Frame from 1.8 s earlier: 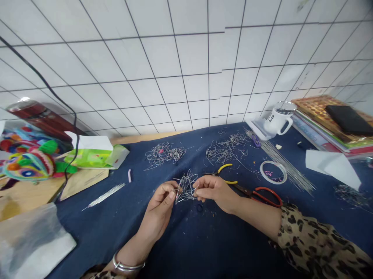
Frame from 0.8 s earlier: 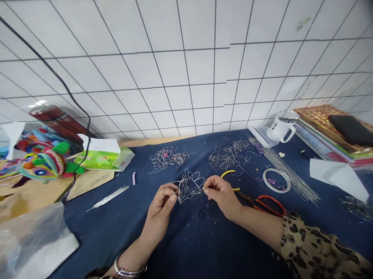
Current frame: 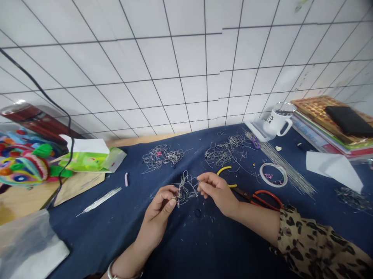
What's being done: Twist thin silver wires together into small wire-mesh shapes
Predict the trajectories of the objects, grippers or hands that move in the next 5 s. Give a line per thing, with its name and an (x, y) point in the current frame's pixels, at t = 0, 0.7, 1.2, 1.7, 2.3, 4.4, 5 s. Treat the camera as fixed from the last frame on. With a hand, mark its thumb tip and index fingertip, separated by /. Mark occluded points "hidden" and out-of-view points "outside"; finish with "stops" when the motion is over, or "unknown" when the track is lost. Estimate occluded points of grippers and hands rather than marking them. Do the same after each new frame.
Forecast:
left hand: (175, 201)/(174, 202) (171, 197)/(170, 198) (172, 198)/(172, 199) (172, 198)/(172, 200) (172, 198)/(171, 199) (172, 197)/(170, 200) (168, 194)/(169, 197)
right hand: (202, 184)/(199, 180) (200, 185)/(199, 183) (200, 186)/(195, 184) (199, 192)/(195, 195) (199, 199)/(194, 192) (202, 185)/(201, 183) (200, 184)/(200, 182)

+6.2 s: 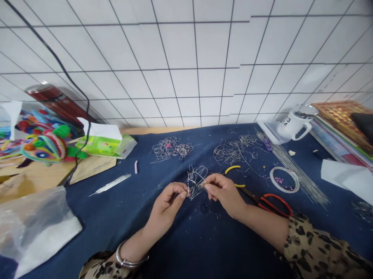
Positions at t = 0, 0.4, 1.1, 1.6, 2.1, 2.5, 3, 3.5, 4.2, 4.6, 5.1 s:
small silver wire mesh shape: (196, 181) (196, 181) (195, 184) (195, 186) (192, 185) (192, 188) (191, 190) (193, 186) (190, 189) stops
left hand: (185, 194)/(186, 196) (183, 192)/(184, 195) (185, 200)/(187, 203) (184, 200)/(185, 203) (179, 193)/(179, 195) (179, 198)/(179, 201) (182, 189)/(183, 189) (191, 193)/(191, 194) (189, 194)/(191, 194) (190, 196)/(192, 196) (191, 200)/(193, 200)
right hand: (207, 185)/(205, 184) (206, 187)/(206, 184) (207, 192)/(203, 187) (206, 191)/(204, 183) (209, 183)/(204, 178) (207, 185)/(204, 180) (205, 186)/(204, 182) (202, 193)/(200, 189) (197, 199)/(195, 193) stops

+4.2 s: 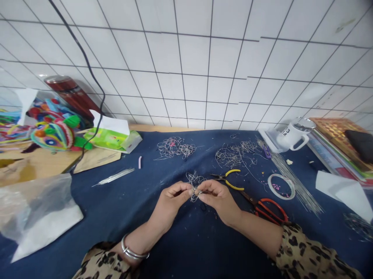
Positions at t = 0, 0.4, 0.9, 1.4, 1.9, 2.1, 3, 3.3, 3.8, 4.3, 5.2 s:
small silver wire mesh shape: (194, 186) (195, 186) (194, 187) (195, 186) (192, 185) (191, 186) (191, 187) (193, 188) (193, 190) (195, 193) (199, 192)
left hand: (193, 191)/(194, 191) (194, 193)/(194, 193) (193, 197)/(196, 197) (193, 198)/(196, 196) (192, 200)/(195, 200) (192, 200)/(194, 201) (192, 201)/(196, 199) (192, 197)/(193, 202) (192, 198)/(192, 203) (192, 198)/(190, 203) (201, 192)/(198, 195)
right hand: (200, 196)/(199, 190) (202, 198)/(199, 191) (200, 199)/(197, 192) (202, 199)/(197, 197) (201, 201)/(197, 200) (200, 200)/(197, 200) (198, 206)/(194, 197) (199, 208)/(195, 193) (201, 202)/(196, 192) (204, 192)/(202, 192) (206, 198)/(204, 191)

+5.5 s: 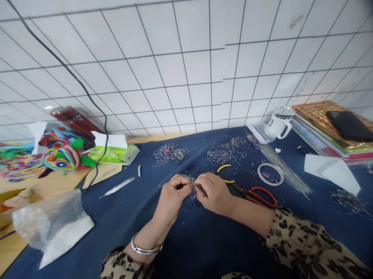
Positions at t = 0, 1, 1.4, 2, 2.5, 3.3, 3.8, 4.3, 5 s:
small silver wire mesh shape: (191, 186) (183, 170) (189, 170) (189, 178) (190, 176) stops
left hand: (192, 185)/(191, 188) (181, 176)/(185, 179) (188, 177)/(191, 180) (186, 177)/(187, 181) (186, 173)/(186, 179) (186, 175)/(185, 180) (183, 175)/(183, 180) (186, 175)/(185, 180) (186, 175)/(187, 179)
right hand: (200, 187)/(195, 185) (199, 179)/(198, 177) (196, 178)/(192, 176) (197, 178)/(193, 177) (199, 176)/(195, 176) (197, 178)/(194, 176) (198, 176)/(199, 178) (199, 174)/(198, 177) (197, 184)/(197, 188)

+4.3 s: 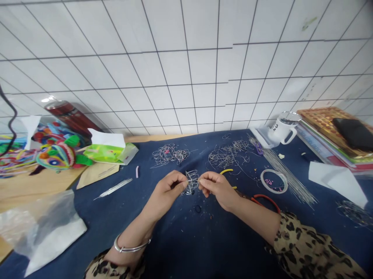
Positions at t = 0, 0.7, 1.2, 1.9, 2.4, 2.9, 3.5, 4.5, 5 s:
right hand: (201, 181)/(200, 183) (199, 191)/(198, 196) (197, 194)/(197, 192) (196, 195)/(198, 198) (198, 188)/(195, 191) (198, 190)/(195, 186) (201, 185)/(194, 185) (195, 191)/(195, 186) (198, 191)/(198, 192)

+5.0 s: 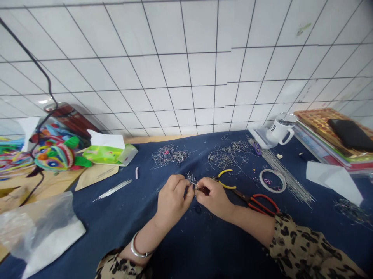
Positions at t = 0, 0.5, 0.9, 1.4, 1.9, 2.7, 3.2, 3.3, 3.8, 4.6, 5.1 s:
small silver wire mesh shape: (192, 182) (194, 181) (193, 184) (197, 183) (194, 189) (192, 193) (192, 194) (192, 194) (191, 187) (192, 182) (195, 181)
right hand: (198, 191)/(198, 192) (197, 195)/(197, 198) (197, 188)/(196, 193) (196, 193)/(196, 194) (196, 191)/(197, 195) (193, 192)/(198, 198) (193, 193)/(197, 198) (193, 195)/(197, 198) (194, 190)/(196, 193) (199, 185)/(195, 183) (198, 190)/(195, 185)

